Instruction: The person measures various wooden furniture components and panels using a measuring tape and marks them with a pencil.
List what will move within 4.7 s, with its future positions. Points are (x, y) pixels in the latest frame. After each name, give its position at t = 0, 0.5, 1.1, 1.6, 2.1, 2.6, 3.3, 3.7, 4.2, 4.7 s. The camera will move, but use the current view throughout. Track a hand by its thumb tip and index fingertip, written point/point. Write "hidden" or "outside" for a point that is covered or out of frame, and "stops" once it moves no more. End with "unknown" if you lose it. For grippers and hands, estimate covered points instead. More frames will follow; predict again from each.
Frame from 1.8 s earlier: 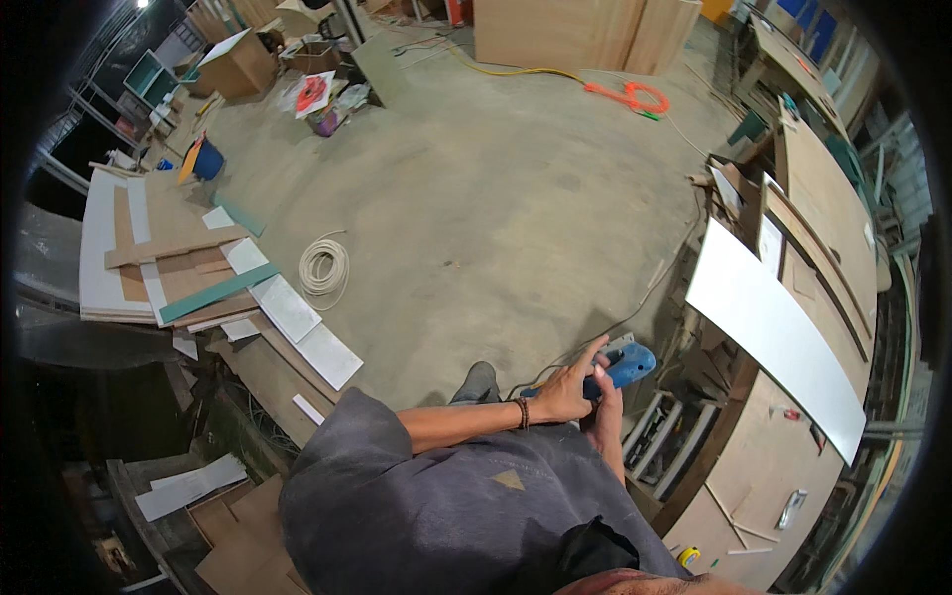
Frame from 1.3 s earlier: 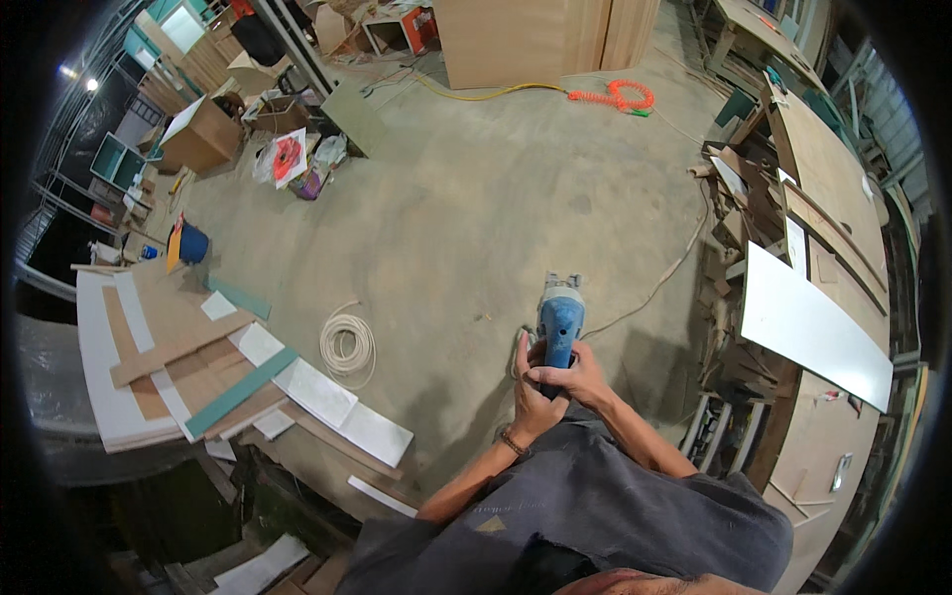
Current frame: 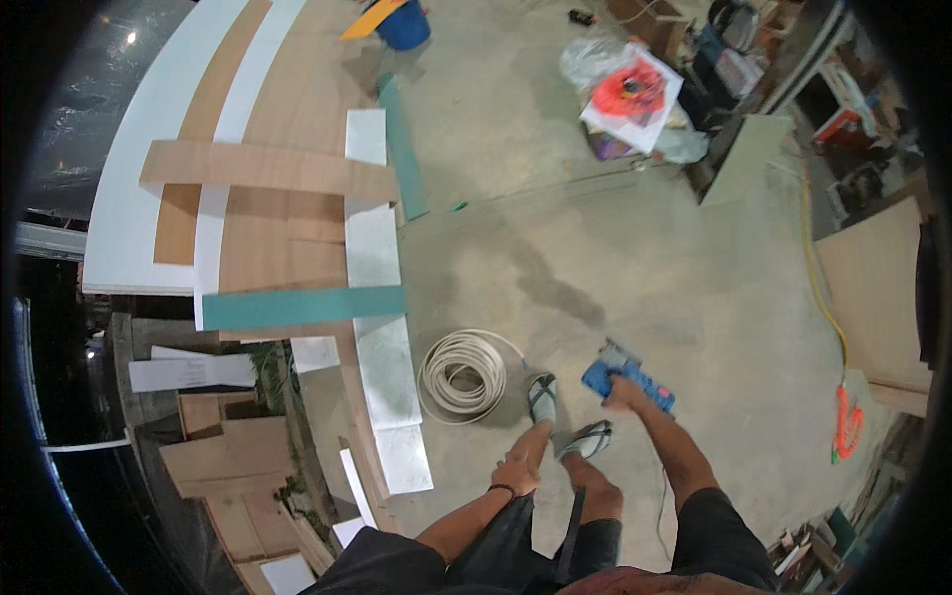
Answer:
blue electric jigsaw: (625, 378) (601, 312) (596, 317) (600, 324) (600, 324) hidden hidden hidden hidden hidden
left hand: (539, 482)/(523, 452) (522, 450)/(507, 435) (522, 448)/(510, 433) (571, 471)/(565, 461) (665, 452)/(658, 439) outside outside unknown
right hand: (604, 404)/(611, 385) (590, 334)/(592, 320) (577, 341)/(583, 325) (646, 483)/(652, 470) outside (514, 589)/(508, 585) outside outside unknown

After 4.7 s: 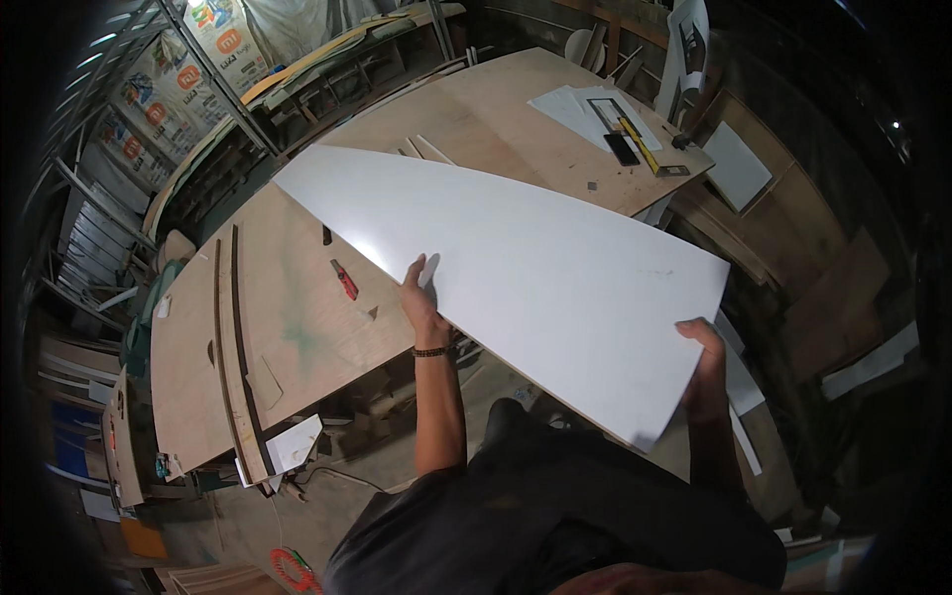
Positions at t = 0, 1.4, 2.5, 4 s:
long white laminated panel: (521, 275) (628, 146) (612, 171) (595, 198)
left hand: (417, 257)/(432, 252) (617, 216)/(615, 199) (537, 208)/(526, 198) (601, 357)/(603, 356)
right hand: (683, 326)/(662, 308) (738, 207)/(728, 216) (707, 250)/(692, 257) (655, 312)/(653, 323)

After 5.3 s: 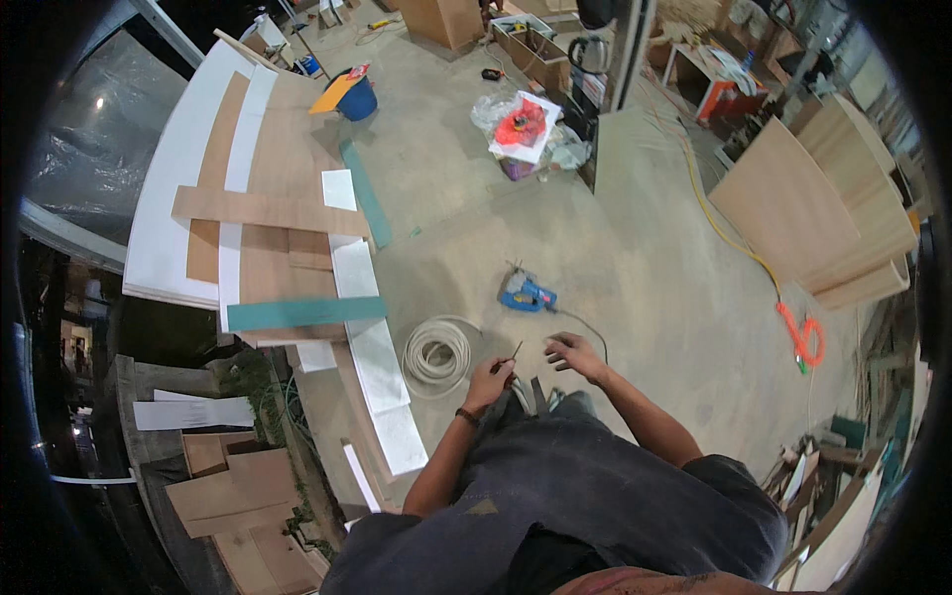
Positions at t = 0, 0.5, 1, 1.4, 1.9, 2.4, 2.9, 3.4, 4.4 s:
thin jigsaw blade: (515, 353) (429, 176) (462, 83) (449, 40) (470, 59) hidden hidden hidden hidden
left hand: (512, 364)/(513, 365) (425, 176)/(426, 187) (388, 98)/(389, 106) (403, 68)/(400, 72) (415, 56)/(416, 54) (419, 55)/(421, 53) (415, 54)/(415, 57) (433, 71)/(436, 73) (322, 16)/(324, 26)
right hand: (550, 342)/(548, 347) (438, 161)/(438, 171) (463, 77)/(463, 81) (450, 36)/(450, 39) (474, 57)/(474, 60) (477, 74)/(480, 80) (395, 89)/(390, 95) (366, 128)/(365, 132) (273, 63)/(279, 56)

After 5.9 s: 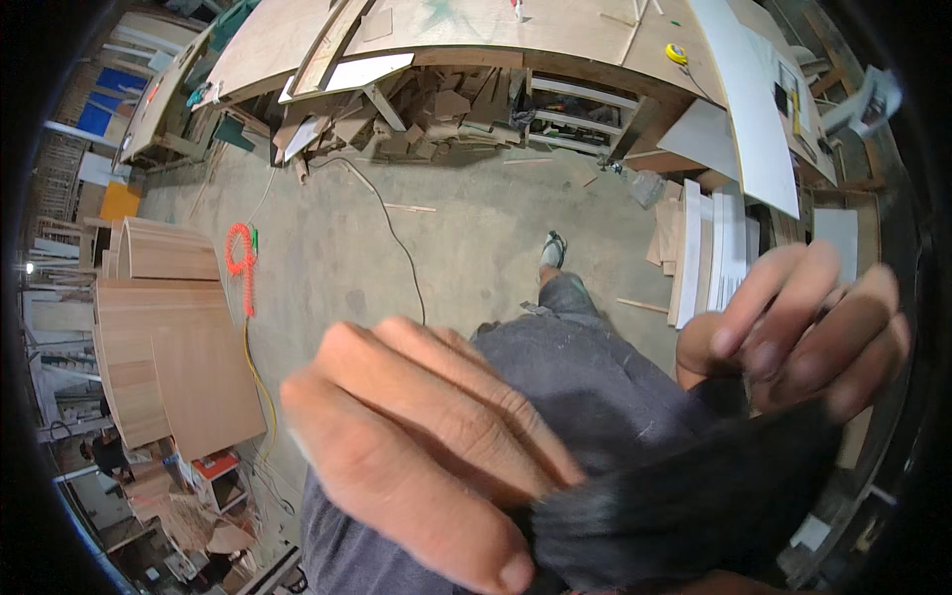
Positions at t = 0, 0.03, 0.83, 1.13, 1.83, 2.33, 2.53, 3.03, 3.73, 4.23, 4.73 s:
small white glue bottle: hidden hidden (521, 9) (521, 9) (528, 16) (689, 20) (692, 22) (689, 13) stops
bunch of thin wood strips: (637, 24) (637, 24) (637, 24) (637, 24) (637, 24) (637, 24) (637, 24) (640, 20) (650, 27) (656, 39) (627, 17)
left hand: (460, 585)/(499, 532) (484, 529)/(532, 471) outside outside (504, 7)/(495, 8) (555, 24)/(546, 19) (598, 38)/(590, 36) (629, 58)/(620, 54) (632, 11)/(623, 13) (637, 22)/(627, 4) (613, 11)/(612, 22)
right hand: (755, 362)/(781, 372) (764, 264)/(798, 271) outside unknown

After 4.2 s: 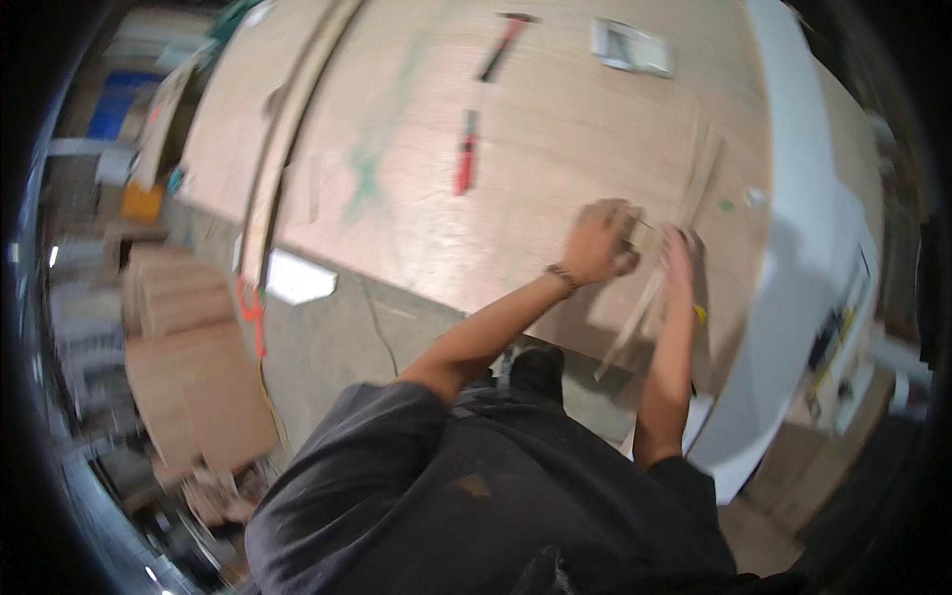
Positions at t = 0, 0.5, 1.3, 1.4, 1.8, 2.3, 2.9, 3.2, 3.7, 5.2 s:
long wooden guide with dark rails: (289, 134) (289, 134) (289, 134) (289, 134) (289, 134) (289, 134) (289, 134) (289, 134) (317, 129) (301, 120)
small square plywood piece: (303, 187) (303, 187) (303, 187) (303, 187) (303, 187) (303, 187) (308, 179) (283, 201) (259, 213) (278, 233)
bunch of thin wood strips: (672, 245) (604, 276) (402, 374) (395, 345) (305, 277) hidden hidden hidden hidden hidden
left hand: (633, 255)/(631, 210) (575, 280)/(577, 278) (368, 443)/(379, 448) (389, 458)/(401, 464) (424, 490)/(434, 493) (310, 364)/(319, 367) (279, 262)/(287, 258) (260, 228)/(264, 222) (235, 206)/(250, 209) (276, 203)/(284, 199)
right hand: (669, 224)/(666, 225) (580, 275)/(588, 265) (414, 392)/(415, 371) (397, 358)/(404, 336) (311, 294)/(314, 269) (460, 355)/(474, 355) (315, 199)/(336, 185) (291, 216)/(305, 224) (280, 234)/(294, 219) (289, 229)/(295, 216)

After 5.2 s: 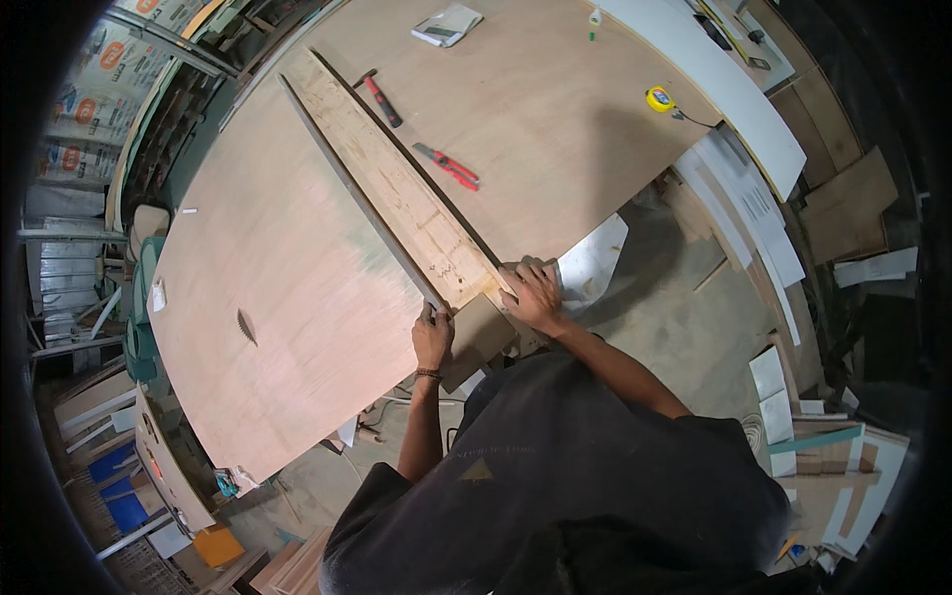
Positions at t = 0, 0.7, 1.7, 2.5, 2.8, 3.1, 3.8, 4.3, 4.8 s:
long white laminated panel: (714, 74) (714, 74) (714, 74) (714, 74) (714, 74) (714, 74) (512, 173) (520, 150) (543, 181)
yellow tape measure: (659, 100) (659, 100) (635, 193) (640, 198) (629, 251) (660, 322) (653, 341) (688, 356) (717, 422)
long wooden guide with dark rails: (394, 193) (416, 204) (414, 204) (434, 195) (372, 206) stops
small square plywood piece: (473, 339) (488, 337) (498, 321) (489, 299) (476, 281) (420, 269) stops
left hand: (441, 308)/(437, 304) (451, 307)/(448, 296) (453, 300)/(441, 289) (451, 277)/(440, 272) (443, 248)/(438, 259) (373, 258)/(383, 272) (514, 228)/(474, 213) (467, 160)/(481, 163) (523, 224)/(544, 227)
right hand: (506, 293)/(504, 268) (510, 291)/(513, 268) (642, 190)/(615, 188) (651, 203)/(628, 193) (637, 256)/(609, 249) (653, 319)/(656, 315) (663, 333)/(657, 325) (700, 357)/(698, 343) (733, 419)/(735, 408)

